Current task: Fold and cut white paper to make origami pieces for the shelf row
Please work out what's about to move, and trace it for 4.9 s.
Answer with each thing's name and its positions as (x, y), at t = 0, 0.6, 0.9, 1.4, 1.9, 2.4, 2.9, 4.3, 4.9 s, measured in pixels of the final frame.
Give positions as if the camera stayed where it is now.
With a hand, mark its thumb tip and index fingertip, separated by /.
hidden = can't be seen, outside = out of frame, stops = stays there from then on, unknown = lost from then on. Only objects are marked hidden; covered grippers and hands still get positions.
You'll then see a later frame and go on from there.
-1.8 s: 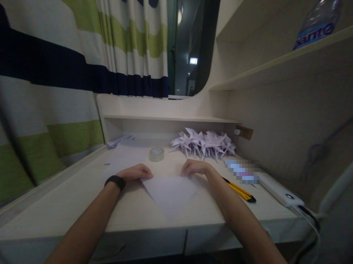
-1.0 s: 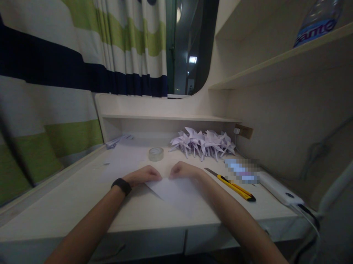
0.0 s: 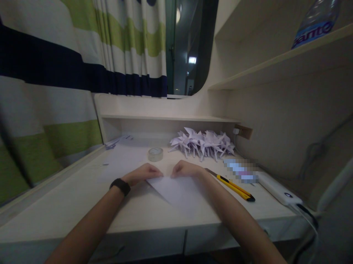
folded white paper sheet: (178, 192) (172, 190) (170, 162) (168, 146) (167, 168) (169, 166) (169, 166) (171, 171) (171, 170)
left hand: (162, 175)/(159, 181) (155, 179)/(153, 182) (154, 162)/(153, 165) (155, 156)/(154, 158) (158, 159)/(159, 161) (158, 163)/(155, 168) (158, 164)/(156, 168) (158, 169)/(160, 167) (157, 163)/(158, 162)
right hand: (173, 178)/(174, 179) (180, 174)/(179, 173) (181, 149)/(181, 148) (178, 151)/(179, 152) (173, 164)/(173, 162) (175, 161)/(175, 161) (174, 164)/(175, 163) (176, 167)/(172, 164) (172, 167)/(170, 162)

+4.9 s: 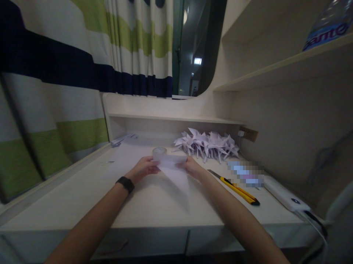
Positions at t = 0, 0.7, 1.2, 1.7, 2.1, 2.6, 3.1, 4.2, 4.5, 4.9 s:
folded white paper sheet: (174, 169) (164, 171) (163, 171) (160, 183) (160, 181) (161, 182) (161, 182) (167, 162) (168, 163) (169, 169)
left hand: (161, 162)/(162, 162) (161, 158)/(162, 159) (162, 157)/(163, 162) (168, 171)/(164, 177) (167, 169)/(164, 174) (168, 169)/(164, 174) (169, 167)/(167, 171) (169, 160)/(171, 160) (169, 161)/(172, 160) (171, 161)/(172, 162)
right hand: (176, 167)/(173, 162) (172, 171)/(166, 163) (178, 168)/(169, 155) (172, 162)/(172, 161) (171, 163)/(173, 164) (170, 164)/(172, 166) (170, 164)/(172, 165) (171, 159)/(170, 158) (172, 158)/(172, 158) (175, 155)/(174, 157)

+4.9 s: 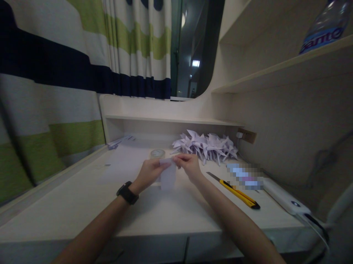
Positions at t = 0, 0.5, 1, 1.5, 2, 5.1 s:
folded white paper sheet: (168, 172) (166, 165) (168, 177) (167, 177) (164, 176) (155, 171)
left hand: (169, 164)/(170, 165) (169, 164)/(169, 163) (171, 166)/(170, 169) (169, 162)/(166, 169) (166, 159)/(161, 169) (154, 158)/(152, 162)
right hand: (173, 158)/(173, 160) (171, 161)/(172, 161) (175, 156)/(175, 158) (171, 159)/(172, 164) (168, 164)/(170, 170) (168, 171)/(169, 173)

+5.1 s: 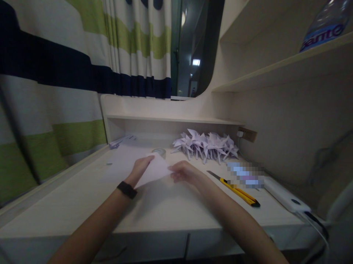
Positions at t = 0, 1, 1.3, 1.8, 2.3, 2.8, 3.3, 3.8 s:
folded white paper sheet: (156, 170) (172, 184) (173, 187) (173, 188) (171, 179) (170, 169) (173, 179) (180, 173)
left hand: (155, 157)/(153, 161) (161, 163)/(159, 168) (166, 173)/(159, 180) (166, 171)/(163, 176) (162, 165)/(160, 168) (161, 161)/(162, 165) (168, 170)/(163, 178) (166, 170)/(163, 175)
right hand: (169, 170)/(170, 172) (174, 174)/(174, 175) (171, 178)/(173, 179) (170, 173)/(170, 173) (182, 167)/(181, 168) (177, 157)/(176, 159) (172, 165)/(174, 168) (182, 159)/(184, 161)

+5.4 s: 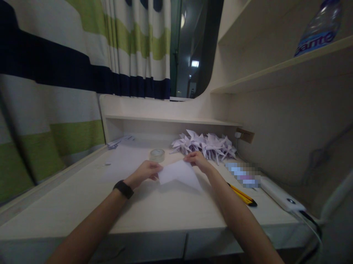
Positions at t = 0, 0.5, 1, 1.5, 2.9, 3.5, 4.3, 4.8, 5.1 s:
folded white paper sheet: (178, 173) (180, 173) (177, 175) (175, 181) (170, 175) (173, 175) (169, 173) stops
yellow utility knife: (237, 191) (237, 191) (237, 191) (237, 191) (237, 191) (237, 191) (237, 191) (228, 190) (225, 186)
left hand: (165, 168)/(163, 173) (165, 169)/(161, 177) (165, 168)/(162, 174) (169, 176)/(165, 183) (165, 169)/(163, 167) (165, 174)/(168, 169) (159, 168)/(160, 170) stops
right hand: (184, 161)/(184, 161) (185, 160)/(186, 160) (182, 162)/(183, 162) (178, 166)/(178, 167) (176, 169)/(175, 166) (176, 162)/(176, 165) (185, 162)/(185, 162) (228, 182)/(229, 178) (226, 184)/(224, 184)

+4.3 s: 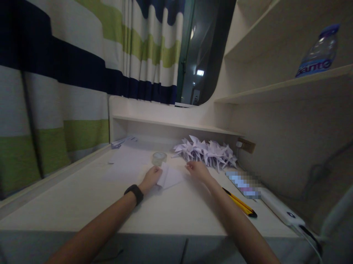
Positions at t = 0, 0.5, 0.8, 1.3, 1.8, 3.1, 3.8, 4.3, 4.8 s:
folded white paper sheet: (170, 177) (169, 177) (170, 177) (170, 180) (176, 183) (171, 188) (167, 189) stops
yellow utility knife: (236, 200) (230, 197) (227, 193) (189, 180) (192, 182) (189, 190) (188, 194) (189, 199) (188, 199)
left hand: (161, 170)/(161, 173) (162, 170)/(162, 171) (162, 170)/(162, 172) (163, 171)/(162, 173) (173, 184)/(176, 176) (177, 190)/(182, 184) (176, 189)/(180, 183) (175, 190)/(181, 183) (170, 187)/(173, 179)
right hand: (187, 166)/(186, 166) (229, 190)/(229, 186) (226, 191)/(224, 191) (191, 180)/(189, 181) (187, 184)/(183, 185) (186, 193)/(184, 191) (183, 196)/(182, 195) (183, 198)/(185, 202) (184, 198)/(183, 201)

